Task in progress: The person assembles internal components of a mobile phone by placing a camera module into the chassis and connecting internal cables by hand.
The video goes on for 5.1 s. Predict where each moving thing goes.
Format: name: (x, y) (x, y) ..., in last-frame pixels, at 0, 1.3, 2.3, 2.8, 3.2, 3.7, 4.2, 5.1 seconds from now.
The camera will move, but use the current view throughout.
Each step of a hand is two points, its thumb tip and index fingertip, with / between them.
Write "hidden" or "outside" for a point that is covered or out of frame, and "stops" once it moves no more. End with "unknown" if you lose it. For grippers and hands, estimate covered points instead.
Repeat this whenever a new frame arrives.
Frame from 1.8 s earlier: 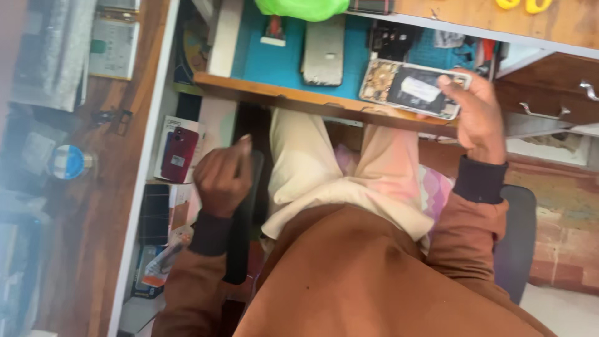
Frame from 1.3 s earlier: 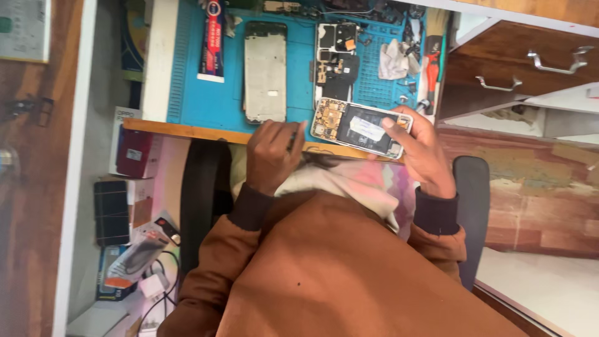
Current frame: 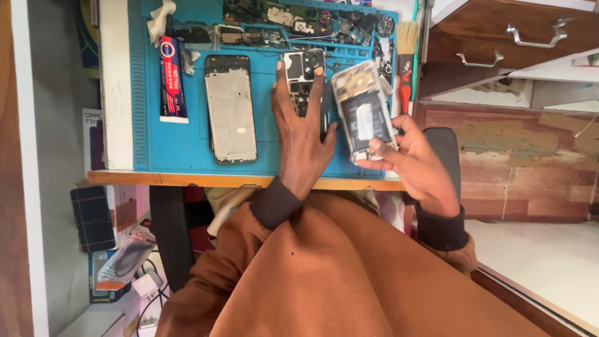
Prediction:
open phone chassis with battery: (363, 112) (345, 128) stops
black phone midframe: (304, 89) (235, 107) (274, 101) (270, 103) (267, 99) (271, 99) (311, 99) (289, 105)
silver-backed phone display panel: (230, 109) (230, 109) (230, 109) (230, 109) (230, 109) (230, 109) (230, 109) (236, 94)
small square camera module: hidden (254, 84) (293, 80) (288, 83) (286, 81) (288, 81) (322, 85) (316, 89)
left hand: (332, 125)/(320, 71) (268, 137)/(244, 99) (296, 131)/(285, 93) (293, 132)/(281, 96) (293, 132)/(277, 96) (295, 130)/(279, 92) (318, 128)/(313, 88) (268, 105)/(236, 66)
right hand: (374, 141)/(378, 124) (348, 45)/(354, 38) (350, 75)/(356, 73) (353, 71)/(361, 70) (321, 111)/(317, 101) (316, 113)/(316, 105) (407, 66)/(402, 62) (327, 103)/(329, 93)

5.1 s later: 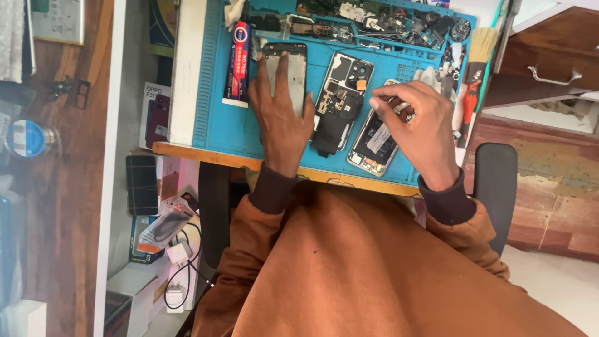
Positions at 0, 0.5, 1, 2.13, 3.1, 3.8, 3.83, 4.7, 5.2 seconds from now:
silver-backed phone display panel: (285, 84) (293, 88) (421, 39) outside outside stops
left hand: (309, 97)/(283, 55) (313, 104)/(276, 60) (425, 70)/outside (381, 41)/(381, 12) outside outside outside outside outside
right hand: (373, 101)/(376, 91) (338, 124)/(339, 101) (408, 117)/(407, 73) outside outside outside outside outside/(592, 60) (544, 115)/(548, 95)

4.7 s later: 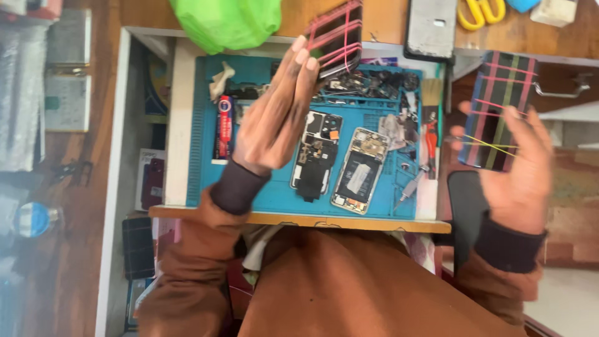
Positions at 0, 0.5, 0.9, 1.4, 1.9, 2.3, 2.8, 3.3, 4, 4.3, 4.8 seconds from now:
blue phone with pink and yellow rubber bands: (499, 110) (514, 131) (466, 126) (501, 181) (508, 119) (492, 124) (480, 109) (480, 109) hidden hidden hidden
black phone with pink rubber bands: (335, 39) (321, 17) (316, 11) (315, 1) (317, 4) (315, 7) (315, 4) (299, 30) stops
wooden drawer with metal handle: (552, 101) (552, 101) (499, 102) (512, 149) (498, 160) (498, 160) (492, 161) (473, 109) (488, 90) (487, 105) (487, 105)
crumpled white cloth: (221, 81) (221, 81) (221, 81) (221, 81) (221, 81) (221, 81) (221, 81) (221, 81) (206, 75) (204, 72) (200, 86)
left hand: (306, 77)/(308, 56) (305, 53)/(317, 37) (289, 42)/(301, 22) (281, 35)/(298, 17) (277, 43)/(299, 17) (279, 39)/(299, 16) (293, 38)/(300, 16) (273, 109)/(269, 96) (224, 90)/(222, 85) (220, 89)/(217, 80) (304, 130)/(318, 118)
right hand: (509, 111)/(497, 96) (489, 135)/(489, 119) (464, 137)/(469, 126) (490, 200)/(497, 192) (500, 127)/(502, 108) (481, 135)/(481, 115) (499, 168)/(507, 98) (506, 112)/(514, 92) (490, 113)/(518, 92) (478, 112)/(512, 86) (382, 147)/(368, 128)

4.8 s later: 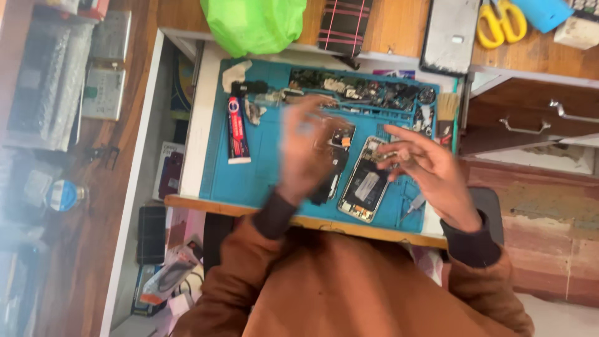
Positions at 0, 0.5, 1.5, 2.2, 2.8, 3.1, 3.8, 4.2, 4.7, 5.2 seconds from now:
black phone midframe: (335, 157) (335, 157) (324, 163) (312, 176) (308, 180) stops
small square camera module: (345, 141) (345, 141) (345, 141) (331, 145) (353, 147) (349, 148) (333, 144) (324, 142) (328, 135) (327, 141)
left hand: (327, 134)/(342, 122) (322, 166)/(325, 148) (335, 182)/(317, 141) (325, 176)/(305, 141) (343, 159)/(339, 133) (343, 160)/(344, 142) (327, 152)/(328, 141) (319, 142)/(319, 135) (300, 139)/(311, 130) (309, 142)/(320, 137)
right hand: (403, 156)/(390, 137) (486, 162)/(482, 161) (367, 195)/(374, 150) (337, 151)/(330, 142) (360, 144)/(351, 146) (355, 148)/(346, 150) (339, 145)/(334, 146) (328, 140)/(326, 143) (333, 137)/(327, 135) (331, 141)/(325, 145)

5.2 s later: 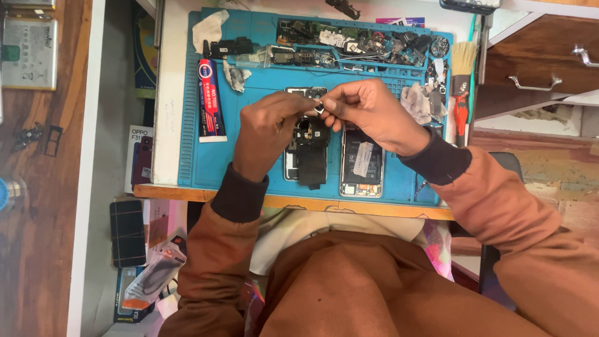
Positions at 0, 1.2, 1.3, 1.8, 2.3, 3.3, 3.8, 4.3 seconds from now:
small square camera module: (319, 108) (321, 97) (322, 96) (318, 97) (318, 98) (387, 87) (366, 101) (356, 113)
left hand: (300, 107)/(313, 98) (293, 109)/(290, 102) (292, 106)/(290, 102) (306, 103)/(311, 91) (307, 103)/(309, 96) (317, 121)/(310, 114) (341, 122)/(343, 106) (344, 111)/(345, 104)
right hand: (326, 104)/(319, 110) (332, 95)/(324, 100) (332, 95)/(324, 100) (330, 97)/(319, 100) (330, 99)/(319, 105) (402, 84)/(390, 82) (370, 109)/(368, 96) (360, 122)/(362, 103)

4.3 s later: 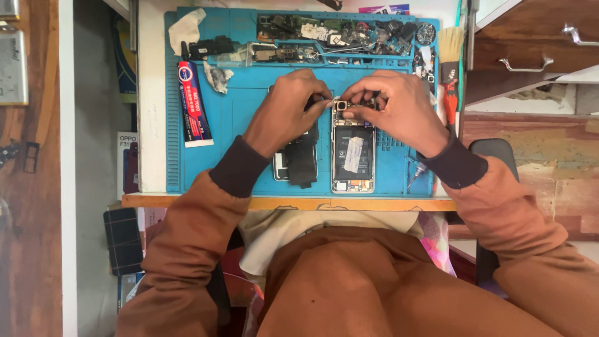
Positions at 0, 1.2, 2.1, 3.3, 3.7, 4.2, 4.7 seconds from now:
left hand: (329, 105)/(329, 97) (330, 104)/(327, 93) (332, 105)/(325, 94) (326, 100)/(329, 88) (329, 94)/(329, 82) (324, 93)/(326, 83) (302, 82)/(299, 73)
right hand: (346, 115)/(346, 96) (347, 109)/(344, 96) (350, 110)/(345, 98) (353, 116)/(338, 112) (351, 126)/(334, 113) (356, 113)/(346, 97) (359, 129)/(333, 116)

